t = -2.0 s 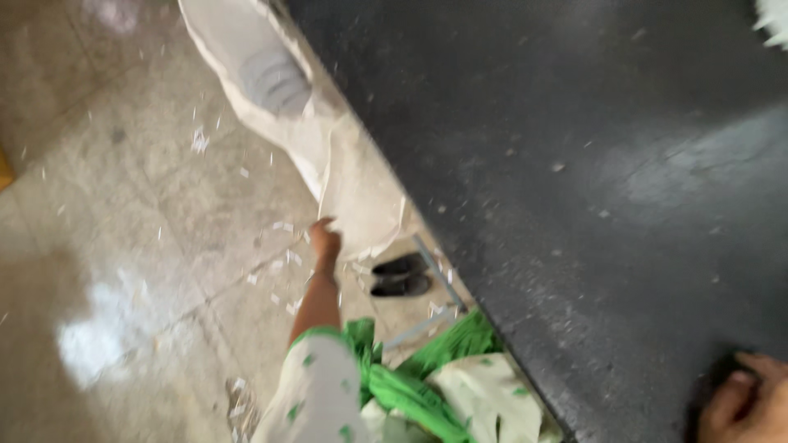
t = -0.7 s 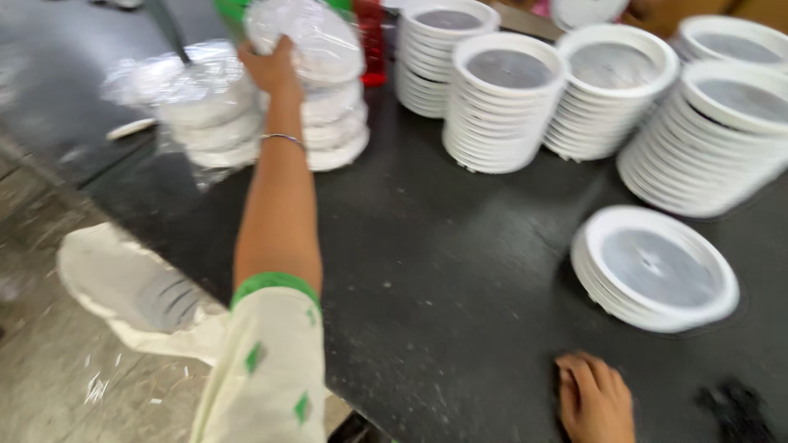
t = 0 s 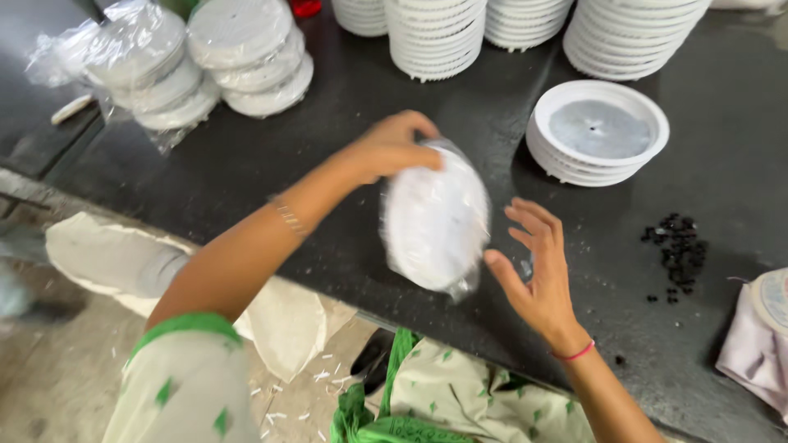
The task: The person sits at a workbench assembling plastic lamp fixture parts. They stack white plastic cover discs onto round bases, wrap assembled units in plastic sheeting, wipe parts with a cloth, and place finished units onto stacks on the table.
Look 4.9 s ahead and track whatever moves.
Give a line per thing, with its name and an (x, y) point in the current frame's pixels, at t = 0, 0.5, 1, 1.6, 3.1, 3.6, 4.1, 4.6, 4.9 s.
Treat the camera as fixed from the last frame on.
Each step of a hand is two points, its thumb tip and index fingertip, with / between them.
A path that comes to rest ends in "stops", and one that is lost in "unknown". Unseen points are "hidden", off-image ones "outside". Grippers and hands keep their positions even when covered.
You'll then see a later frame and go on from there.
white ribbed round lamp base: (437, 215) (508, 232) (520, 247) (540, 247) (549, 287) (587, 285) (558, 280) (550, 276) (550, 276)
white ribbed round lamp base: (433, 221) (520, 240) (536, 255) (548, 258) (537, 292) (571, 291) (543, 288) hidden hidden
clear plastic bag: (436, 221) (514, 239) (532, 254) (549, 260) (569, 299) (460, 245) (476, 262) (471, 247) (464, 251)
left hand: (441, 163)/(438, 138) (519, 212)/(539, 179) (521, 227)/(520, 218) (565, 250)/(558, 201) (528, 198)/(525, 208) (412, 163)/(423, 169) (505, 208)/(501, 191) (513, 188)/(497, 175) (511, 225)/(502, 191)
right hand: (487, 258)/(509, 216) (533, 231)/(553, 186) (564, 251)/(571, 244) (591, 282)/(600, 286) (622, 312)/(621, 312) (663, 313)/(658, 316) (622, 327)/(622, 333) (679, 254)/(676, 245) (652, 261)/(668, 257)

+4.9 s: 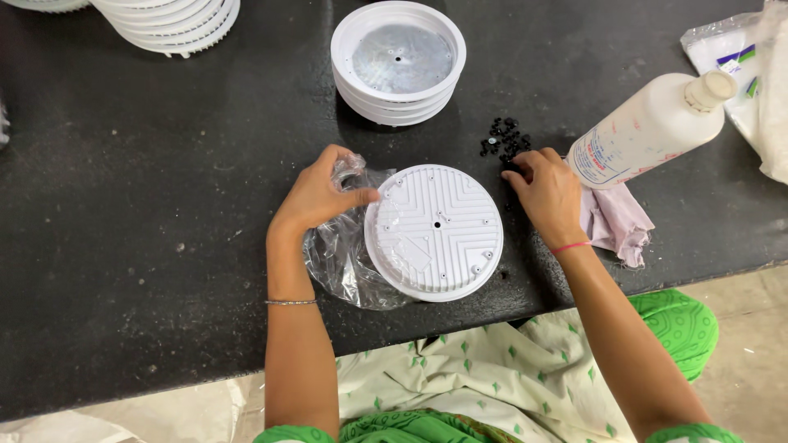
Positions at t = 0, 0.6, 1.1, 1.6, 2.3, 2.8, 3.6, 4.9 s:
white ribbed round lamp base: (435, 231) (435, 231) (435, 231) (435, 231) (435, 231) (435, 231) (461, 243) (398, 41)
clear plastic bag: (345, 246) (347, 243) (346, 240) (350, 246) (349, 250) (346, 253) (351, 285) (343, 258)
small black grommet: hidden (458, 205) (441, 222) (442, 221) (442, 222) (451, 227) (464, 235) (399, 45)
left hand: (378, 198)/(353, 163) (340, 184)/(344, 172) (336, 166)/(339, 152) (348, 169)/(351, 149) (373, 191)/(356, 163) (373, 193)/(358, 165) (379, 225)/(394, 210) (358, 196)/(356, 172)
right hand: (508, 174)/(518, 165) (469, 213)/(465, 200) (443, 230)/(438, 221) (444, 228)/(441, 222) (438, 227)/(422, 173) (443, 225)/(422, 169) (533, 248)/(512, 243) (412, 95)/(402, 82)

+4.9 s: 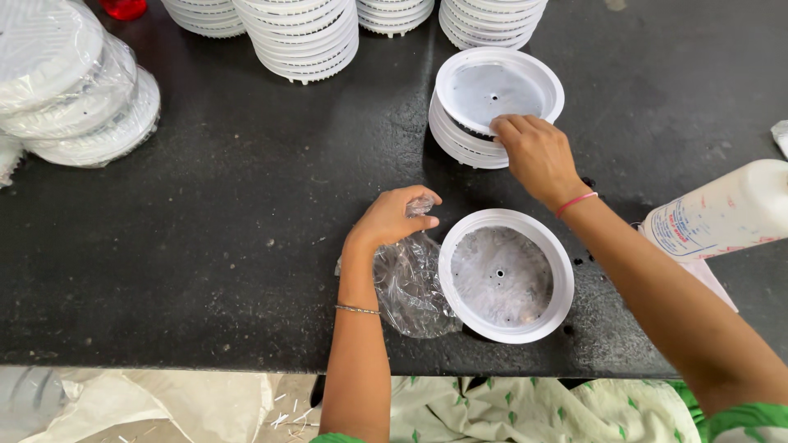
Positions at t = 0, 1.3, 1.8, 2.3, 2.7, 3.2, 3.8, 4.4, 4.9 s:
white ribbed round lamp base: (505, 276) (498, 289) (519, 296) (508, 296) (519, 298) (505, 297) (515, 298) (526, 303) (524, 299)
clear plastic bag: (409, 281) (395, 283) (436, 337) (431, 335) (439, 335) (427, 342) (442, 343) stops
pale pink cloth: (707, 281) (707, 281) (707, 281) (694, 290) (703, 276) outside outside outside outside
white plastic bottle: (723, 212) (723, 212) (723, 212) (723, 212) (723, 212) (723, 212) (734, 219) outside (767, 204)
left hand: (435, 224)/(436, 202) (417, 229)/(419, 206) (474, 263)/(466, 238) (460, 253)/(449, 239) (465, 254)/(454, 245) (457, 251)/(446, 245) (465, 251)/(455, 245) (466, 252)/(456, 247) (476, 265)/(456, 248)
right hand: (504, 141)/(497, 128) (545, 275)/(559, 268) (674, 295)/(677, 295) (653, 284)/(706, 272) (716, 268)/(714, 276) outside outside outside outside

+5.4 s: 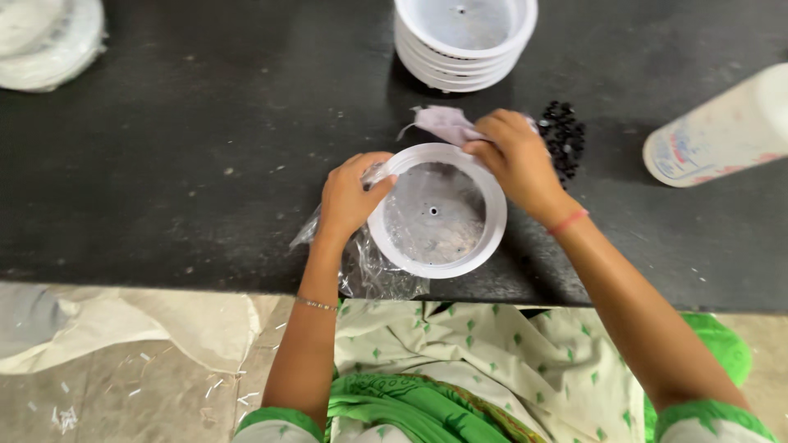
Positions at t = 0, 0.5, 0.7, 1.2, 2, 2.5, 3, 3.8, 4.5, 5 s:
clear plastic bag: (369, 261) (368, 258) (368, 258) (365, 260) (364, 259) (366, 258) (368, 260) (346, 232) (327, 256) (366, 265)
pale pink cloth: (458, 126) (435, 125) (496, 145) (519, 186) (520, 207) (497, 256) (488, 138) (364, 169) (366, 235) (481, 244)
left hand: (394, 177)/(388, 155) (387, 171)/(383, 153) (386, 170)/(383, 154) (387, 171)/(384, 156) (385, 168)/(383, 155) (386, 170)/(383, 156) (391, 169)/(374, 146) (294, 145)/(297, 140) (320, 165)/(317, 162) (391, 171)/(376, 161)
right hand: (469, 150)/(478, 135) (466, 162)/(435, 135) (500, 200)/(483, 169) (508, 231)/(494, 207) (512, 250)/(495, 230) (492, 296)/(475, 269) (470, 171)/(463, 151) (396, 212)/(372, 197) (400, 273)/(378, 255) (502, 283)/(478, 252)

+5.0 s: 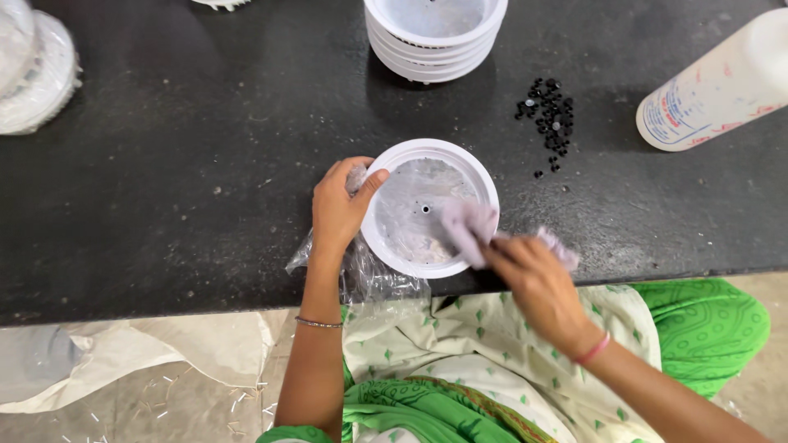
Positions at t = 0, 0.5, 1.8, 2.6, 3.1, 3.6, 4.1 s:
white ribbed round lamp base: (428, 208) (426, 208) (426, 214) (449, 210) (432, 201) (467, 203) (432, 192)
clear plastic bag: (369, 268) (373, 270) (344, 281) (358, 275) (351, 277) (392, 281) (371, 251)
pale pink cloth: (483, 234) (518, 203) (699, 145) (698, 177) (697, 163) (675, 192) (667, 188)
left hand: (383, 171)/(367, 162) (389, 174)/(371, 169) (347, 224)/(377, 211) (359, 234)/(400, 221) (355, 221)/(381, 209) (400, 200)/(405, 187) (371, 175)/(375, 175)
right hand: (508, 271)/(480, 242) (518, 258)/(490, 224) (652, 186)/(650, 152) (640, 175)/(655, 162) (655, 155)/(676, 159) (660, 174)/(669, 168) (637, 174)/(656, 161)

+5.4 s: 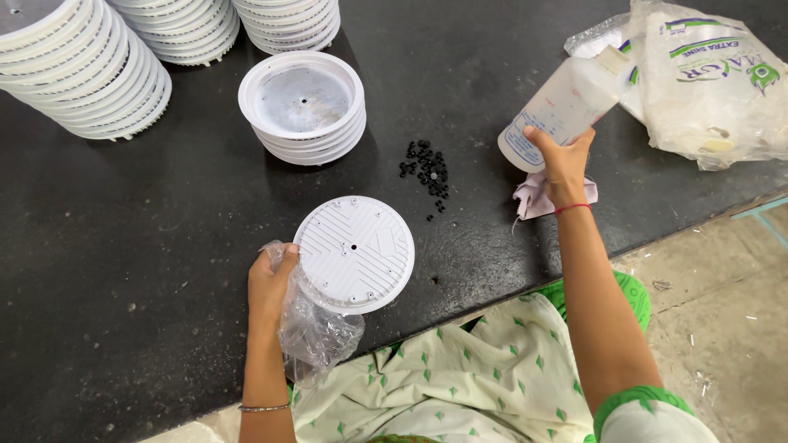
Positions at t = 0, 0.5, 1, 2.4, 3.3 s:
clear plastic bag: (315, 322) (318, 325) (320, 327) (334, 323) (336, 325)
white plastic bottle: (566, 108) (544, 121) (547, 128) stops
small black grommet: hidden hidden hidden (371, 239) (353, 243)
right hand: (528, 128)/(567, 114) (523, 163)/(552, 106) (499, 198)/(509, 185) (381, 245)/(375, 234) (361, 249)/(353, 237)

